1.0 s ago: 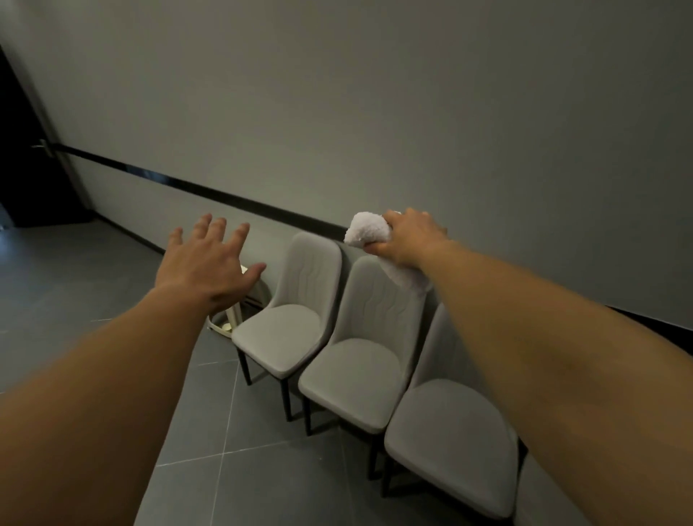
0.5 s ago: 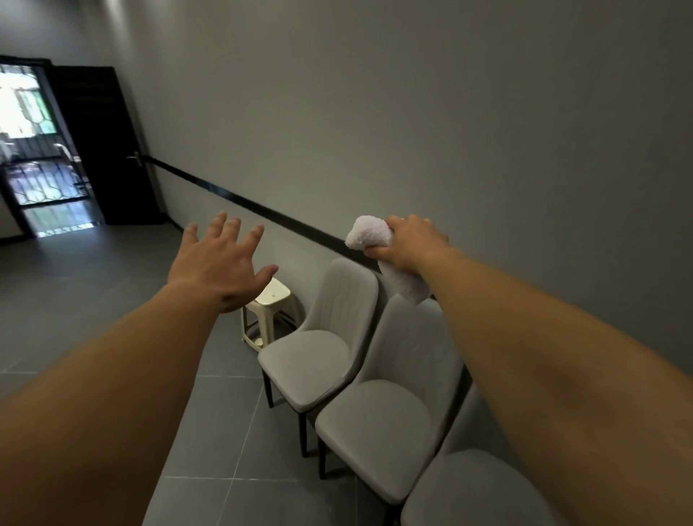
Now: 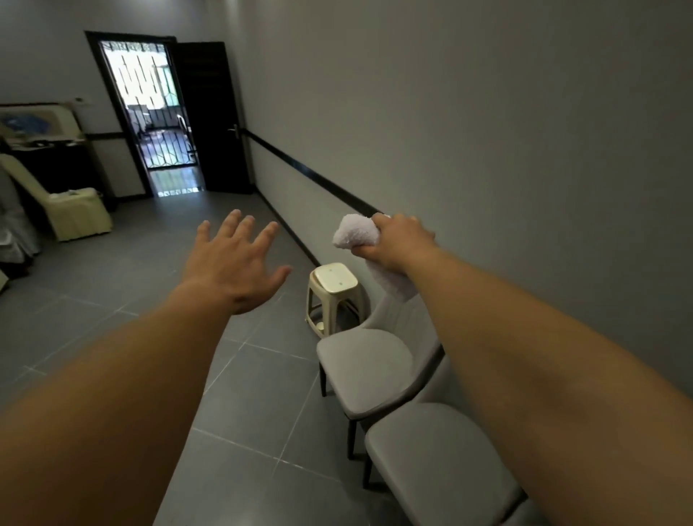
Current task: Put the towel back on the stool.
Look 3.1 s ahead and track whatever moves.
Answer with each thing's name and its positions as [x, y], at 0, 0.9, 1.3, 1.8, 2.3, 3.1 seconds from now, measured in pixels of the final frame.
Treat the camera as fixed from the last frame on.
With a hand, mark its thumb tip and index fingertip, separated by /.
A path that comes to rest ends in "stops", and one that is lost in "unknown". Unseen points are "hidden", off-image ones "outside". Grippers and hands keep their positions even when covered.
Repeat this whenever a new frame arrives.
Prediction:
white towel: [368, 245] [274, 186] [266, 166] [286, 168] [326, 182] [336, 225]
left hand: [291, 262]/[273, 214] [206, 195]/[199, 173] [218, 164]/[213, 147] [255, 155]/[258, 142] [297, 171]/[306, 163] [320, 208]/[327, 204]
right hand: [352, 248]/[374, 230] [261, 184]/[279, 177] [257, 166]/[271, 161] [279, 167]/[293, 165] [320, 179]/[333, 179] [331, 221]/[342, 222]

